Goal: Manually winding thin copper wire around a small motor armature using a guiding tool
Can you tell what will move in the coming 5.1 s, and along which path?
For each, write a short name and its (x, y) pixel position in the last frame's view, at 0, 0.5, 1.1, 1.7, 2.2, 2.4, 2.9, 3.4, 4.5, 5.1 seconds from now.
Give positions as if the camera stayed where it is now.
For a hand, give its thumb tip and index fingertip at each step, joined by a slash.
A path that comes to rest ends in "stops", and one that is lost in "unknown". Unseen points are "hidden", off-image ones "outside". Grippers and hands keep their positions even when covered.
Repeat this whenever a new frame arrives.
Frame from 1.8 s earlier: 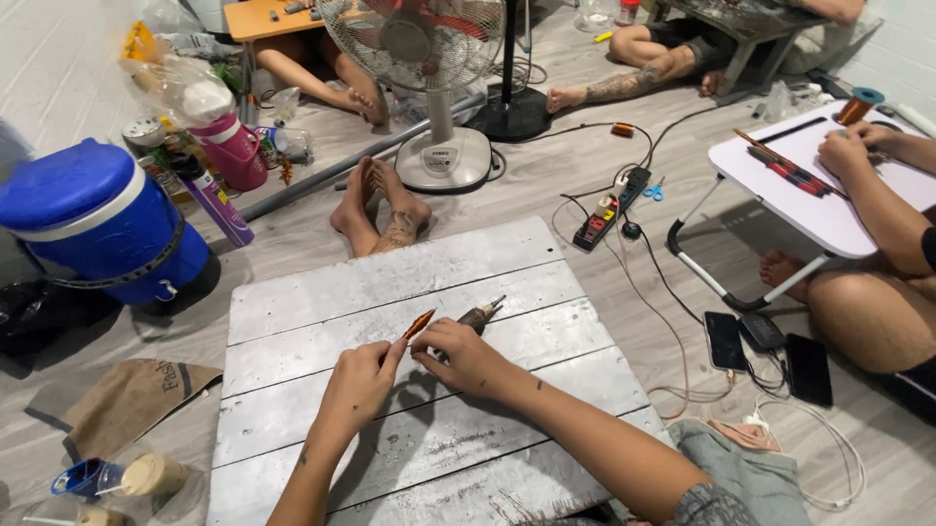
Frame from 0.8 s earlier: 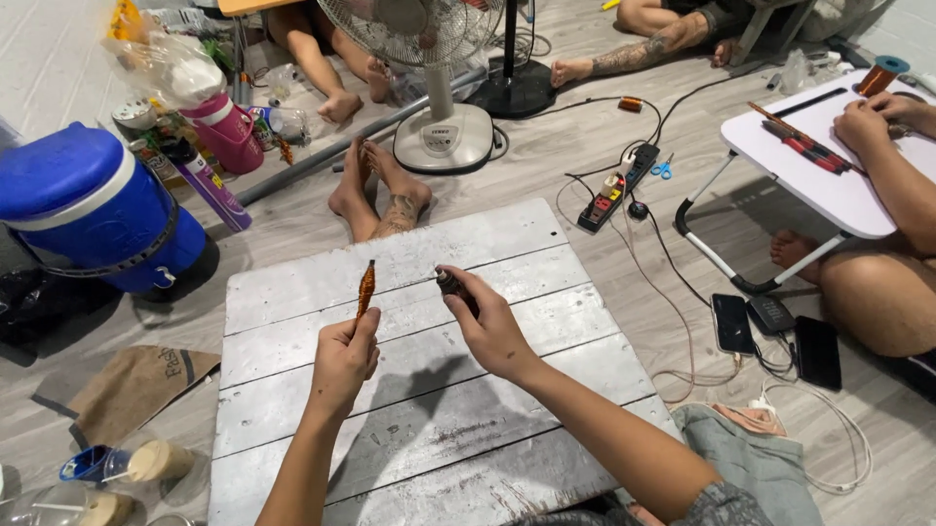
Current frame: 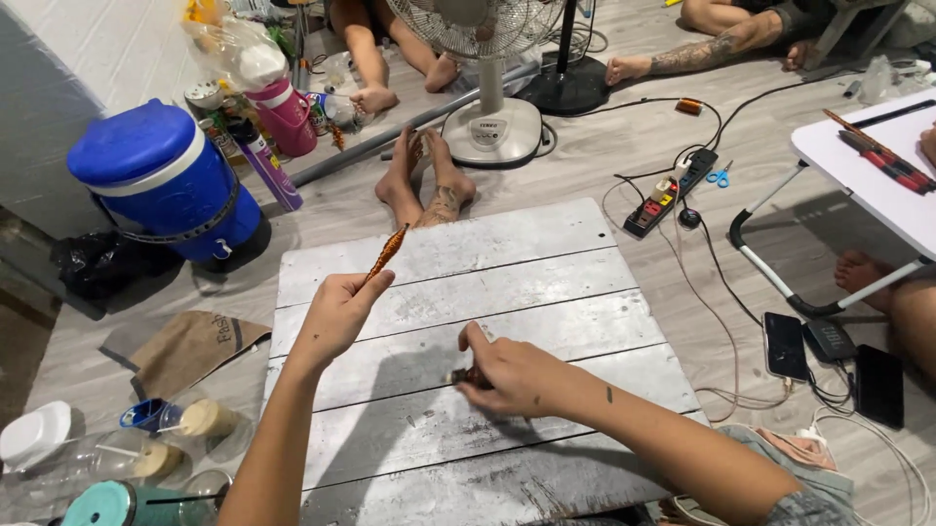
pointed guiding tool wound with copper wire: (388, 253) (335, 256) (328, 256) (337, 255) (297, 240) (325, 250) (436, 308) (427, 307) (453, 309) (450, 307)
small dark motor armature: (472, 377) (523, 303) (525, 301) (527, 297) (492, 305) (494, 313) (517, 307) stops
left hand: (395, 272)/(366, 317) (343, 277)/(324, 323) (332, 275)/(311, 325) (329, 270)/(311, 312) (309, 257)/(303, 313) (335, 272)/(318, 328) (438, 323)/(408, 359) (436, 328)/(416, 365) (444, 327)/(420, 358) (441, 325)/(418, 358)
right hand: (466, 385)/(466, 351) (498, 289)/(486, 279) (508, 291)/(506, 275) (535, 323)/(526, 285) (517, 315)/(506, 297) (517, 321)/(497, 304) (503, 318)/(480, 281) (439, 331)/(434, 332) (457, 354)/(444, 343) (459, 349)/(450, 343)

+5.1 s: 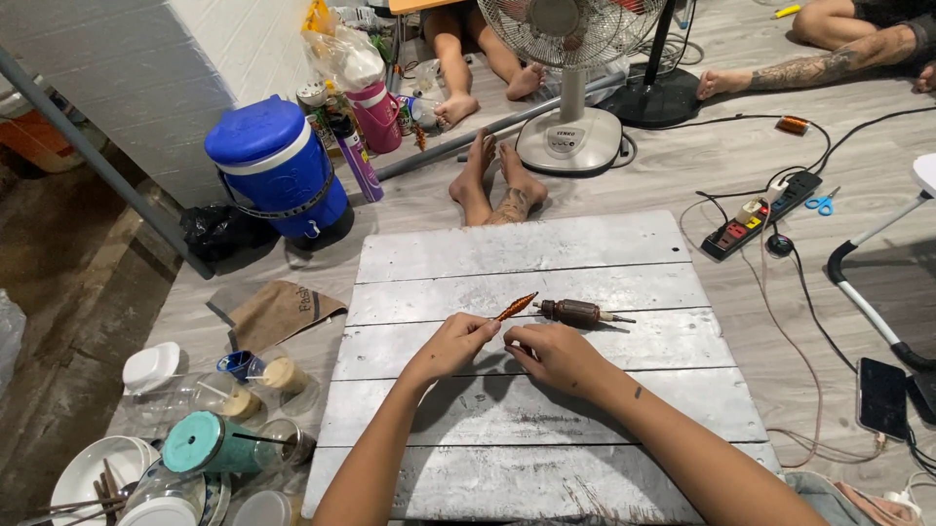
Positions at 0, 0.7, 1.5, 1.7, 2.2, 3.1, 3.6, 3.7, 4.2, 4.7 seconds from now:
pointed guiding tool wound with copper wire: (512, 308) (535, 381) (505, 330) (501, 318) (523, 359) (502, 365) (507, 333) (512, 328) (525, 324) (474, 277)
left hand: (501, 324)/(476, 352) (504, 386)/(483, 399) (481, 344)/(474, 371) (483, 330)/(473, 359) (504, 369)/(477, 389) (493, 363)/(488, 392) (495, 341)/(481, 370) (493, 338)/(474, 370) (512, 335)/(485, 368) (465, 298)/(466, 340)
right hand: (515, 349)/(507, 343) (525, 345)/(524, 343) (515, 354)/(516, 353) (512, 359)/(512, 355) (521, 347)/(519, 339) (514, 363)/(522, 361) (528, 358)/(531, 354) (551, 363)/(554, 354) (589, 364)/(590, 352) (492, 324)/(493, 316)

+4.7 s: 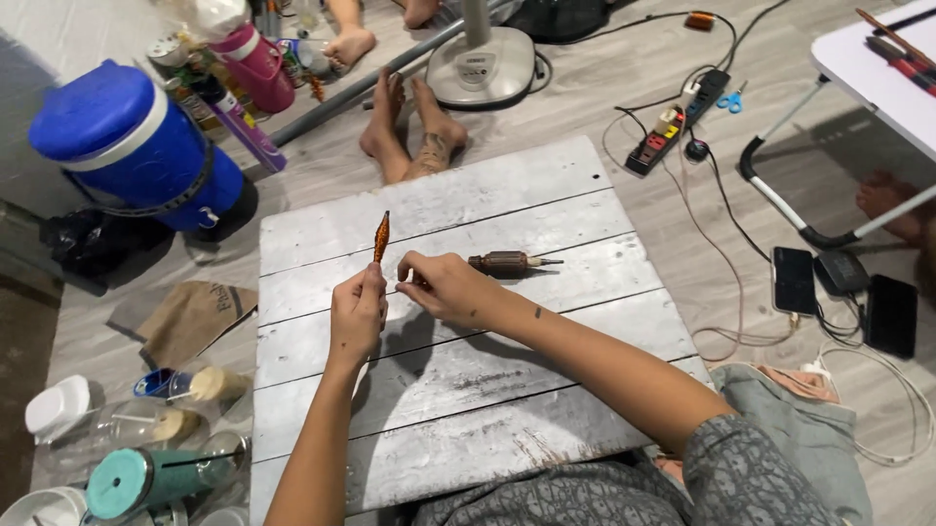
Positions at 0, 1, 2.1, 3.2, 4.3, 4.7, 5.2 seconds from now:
pointed guiding tool wound with copper wire: (380, 240) (420, 259) (431, 301) (469, 317) (427, 266) (469, 302) (482, 317)
left hand: (375, 265)/(384, 309) (404, 290)/(402, 313) (417, 311)/(414, 340) (451, 329)/(420, 356) (429, 278)/(413, 316) (458, 310)/(429, 323) (465, 325)/(436, 328)
right hand: (407, 288)/(407, 279) (440, 305)/(439, 303) (442, 310)/(444, 311) (453, 296)/(453, 295) (451, 289)/(459, 286) (464, 289)/(457, 287) (461, 276)/(457, 258)

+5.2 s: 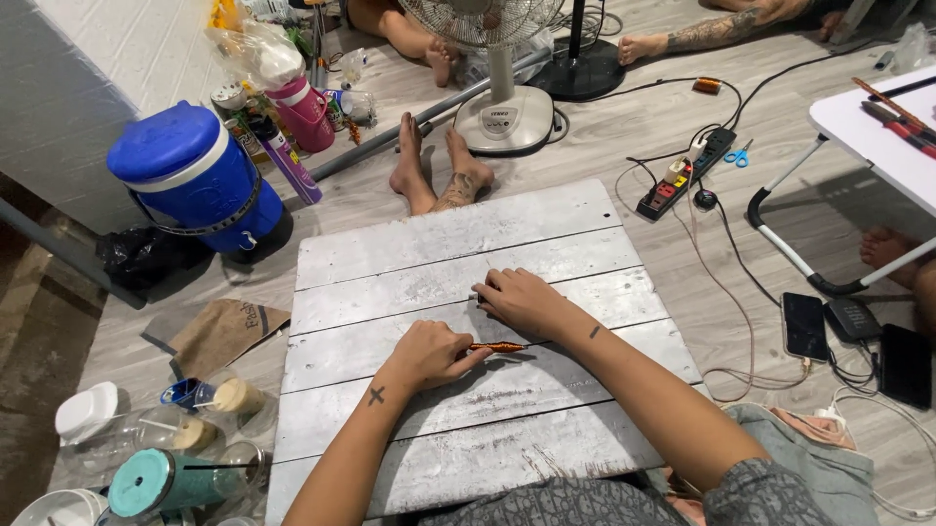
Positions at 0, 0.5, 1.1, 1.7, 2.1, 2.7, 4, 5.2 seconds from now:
pointed guiding tool wound with copper wire: (500, 346) (445, 305) (445, 276) (445, 273) (450, 275) (455, 274) (430, 270) (401, 256)
small dark motor armature: hidden hidden (465, 303) (475, 289) (474, 296) (474, 307) (477, 297) (478, 339)
left hand: (484, 353)/(455, 356) (450, 312)/(430, 322) (445, 290)/(426, 333) (441, 285)/(432, 335) (443, 287)/(435, 333) (446, 287)/(436, 331) (432, 283)/(416, 330) (400, 271)/(396, 320)
right hand: (482, 306)/(479, 289) (467, 311)/(461, 293) (459, 309)/(454, 292) (463, 291)/(468, 274) (461, 293)/(468, 284) (462, 301)/(471, 296) (481, 314)/(484, 292) (508, 351)/(478, 312)

